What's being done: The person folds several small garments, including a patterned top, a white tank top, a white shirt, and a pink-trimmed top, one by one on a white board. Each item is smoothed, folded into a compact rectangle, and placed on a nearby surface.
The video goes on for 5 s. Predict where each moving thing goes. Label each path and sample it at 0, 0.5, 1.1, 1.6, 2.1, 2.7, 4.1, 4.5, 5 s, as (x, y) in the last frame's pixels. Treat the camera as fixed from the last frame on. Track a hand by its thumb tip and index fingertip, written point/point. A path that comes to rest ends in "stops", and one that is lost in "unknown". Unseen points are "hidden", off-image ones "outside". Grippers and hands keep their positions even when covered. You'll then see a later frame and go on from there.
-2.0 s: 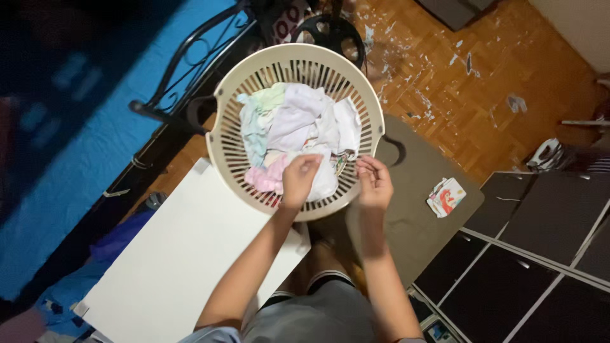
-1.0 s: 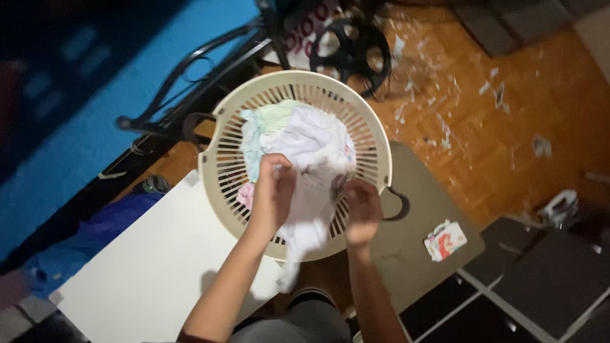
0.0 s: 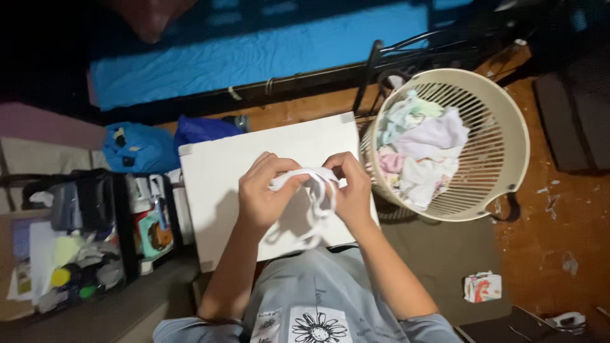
white tank top: (307, 193) (257, 192) (274, 209) (283, 184) (289, 191) stops
left hand: (304, 176)/(297, 170) (202, 206)/(196, 199) (229, 182)/(235, 176) (285, 205)/(281, 186) (273, 215)/(265, 197) (249, 221)/(240, 217) (267, 208)/(264, 191) (271, 203)/(263, 183) (274, 174)/(269, 159)
right hand: (323, 174)/(329, 169) (325, 186)/(321, 182) (337, 150)/(333, 153) (295, 195)/(298, 175) (304, 207)/(313, 187) (292, 214)/(296, 192) (272, 212)/(269, 192) (290, 184)/(297, 164) (280, 188)/(280, 169)

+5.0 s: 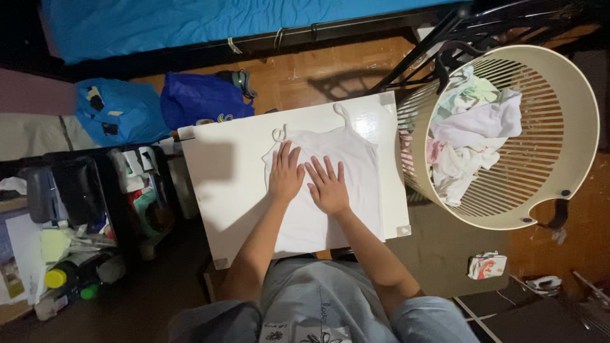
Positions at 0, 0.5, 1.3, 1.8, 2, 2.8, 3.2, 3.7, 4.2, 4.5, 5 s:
white tank top: (324, 187) (324, 187) (324, 187) (327, 196) (329, 199) (327, 169) (334, 192) (333, 192) (332, 195) stops
left hand: (301, 166)/(296, 149) (322, 185)/(317, 162) (316, 199)/(318, 184) (312, 203)/(311, 200) (311, 204)/(310, 201) (294, 197)/(295, 202) (327, 218)/(325, 216) (322, 185)/(316, 172) (305, 194)/(288, 188) (301, 199)/(292, 186) (292, 192)/(286, 186)
right hand: (311, 184)/(310, 163) (340, 166)/(341, 144) (363, 195)/(360, 179) (365, 193)/(364, 191) (365, 194)/(364, 189) (404, 196)/(401, 193) (388, 211)/(387, 204) (379, 187)/(384, 181) (372, 184)/(373, 174) (371, 182)/(374, 171) (380, 183)/(380, 173)

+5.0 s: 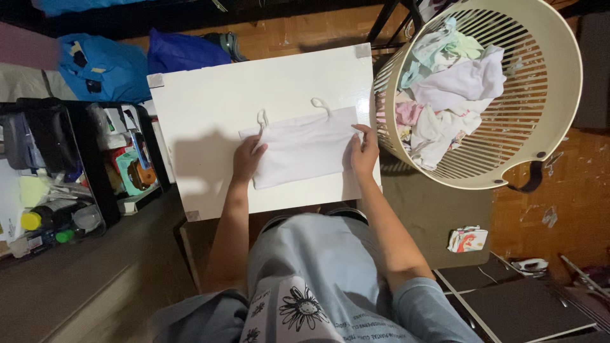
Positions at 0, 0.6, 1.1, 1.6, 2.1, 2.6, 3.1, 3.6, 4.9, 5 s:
white tank top: (302, 149) (303, 150) (306, 149) (305, 150) (306, 152) (307, 149) (307, 149) (307, 145) (320, 142) (324, 141)
left hand: (266, 146)/(261, 140) (301, 136)/(300, 131) (290, 128)/(298, 118) (311, 151)/(313, 133) (304, 131)/(302, 125) (317, 151)/(316, 134) (266, 152)/(250, 140) (260, 150)/(253, 153) (295, 153)/(283, 121) (311, 156)/(298, 117)
right hand: (354, 137)/(355, 127) (324, 129)/(335, 122) (329, 128)/(334, 119) (318, 153)/(328, 128) (319, 156)/(324, 133) (315, 157)/(320, 134) (311, 158)/(314, 137) (281, 162)/(275, 132) (290, 139)/(290, 124) (304, 139)/(305, 124)

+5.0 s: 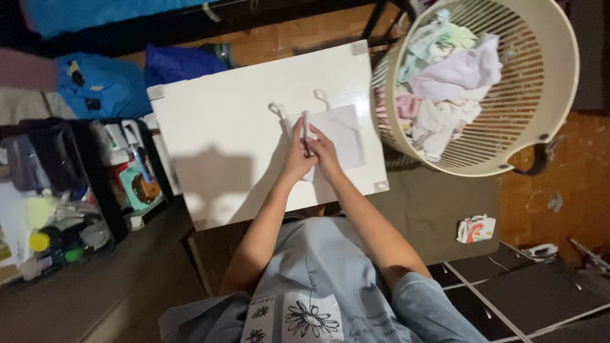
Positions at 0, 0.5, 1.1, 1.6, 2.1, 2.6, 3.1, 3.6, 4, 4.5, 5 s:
left hand: (317, 157)/(300, 119) (364, 155)/(342, 112) (345, 151)/(347, 129) (353, 157)/(346, 130) (327, 153)/(324, 135) (339, 100)/(328, 94) (333, 167)/(329, 138) (311, 180)/(317, 169) (318, 169)/(325, 162) (317, 164)/(328, 155) (299, 148)/(303, 139)
right hand: (308, 140)/(307, 125) (355, 136)/(348, 126) (358, 127)/(365, 103) (365, 131)/(360, 105) (330, 146)/(327, 125) (316, 157)/(318, 134) (320, 157)/(321, 133) (344, 184)/(341, 143) (344, 185)/(340, 143) (339, 190)/(339, 141) (347, 160)/(338, 134)

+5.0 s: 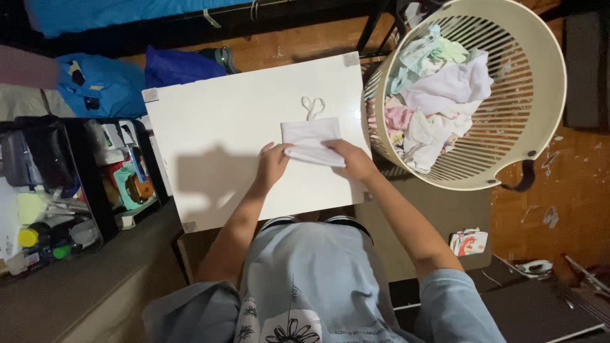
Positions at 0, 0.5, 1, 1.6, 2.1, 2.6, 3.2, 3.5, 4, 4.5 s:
white tank top: (313, 142) (310, 135) (308, 132) (309, 137) (312, 148) (381, 186) (512, 248) (527, 235) (488, 206) (488, 194)
left hand: (288, 153)/(291, 145) (288, 134)/(280, 142) (307, 148)/(310, 135) (305, 148)/(290, 131) (306, 150)/(299, 139) (383, 182)/(376, 178) (523, 250)/(512, 241) (536, 239)/(527, 231) (493, 204)/(489, 197) (483, 197)/(487, 185)
right hand: (333, 168)/(326, 142) (334, 123)/(341, 126) (313, 132)/(318, 106) (320, 149)/(345, 132) (320, 149)/(320, 146) (399, 190)/(400, 183) (537, 258)/(533, 250) (554, 244)/(548, 237) (501, 213)/(504, 208) (494, 204)/(508, 198)

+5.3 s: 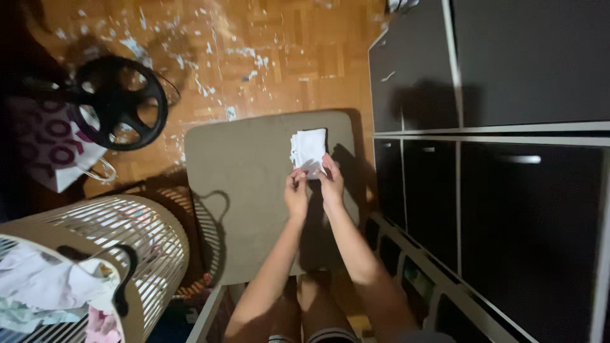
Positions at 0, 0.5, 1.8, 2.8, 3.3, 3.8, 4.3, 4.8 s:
pale lavender-white garment: (46, 281) (46, 281) (46, 281) (128, 180) outside outside outside outside
left hand: (302, 173)/(300, 169) (302, 249)/(306, 229) outside/(24, 331) (55, 226)/(58, 239) outside outside outside outside
right hand: (317, 171)/(325, 155) (365, 257)/(357, 220) (84, 325)/(71, 305) (147, 221)/(143, 202) outside outside outside outside

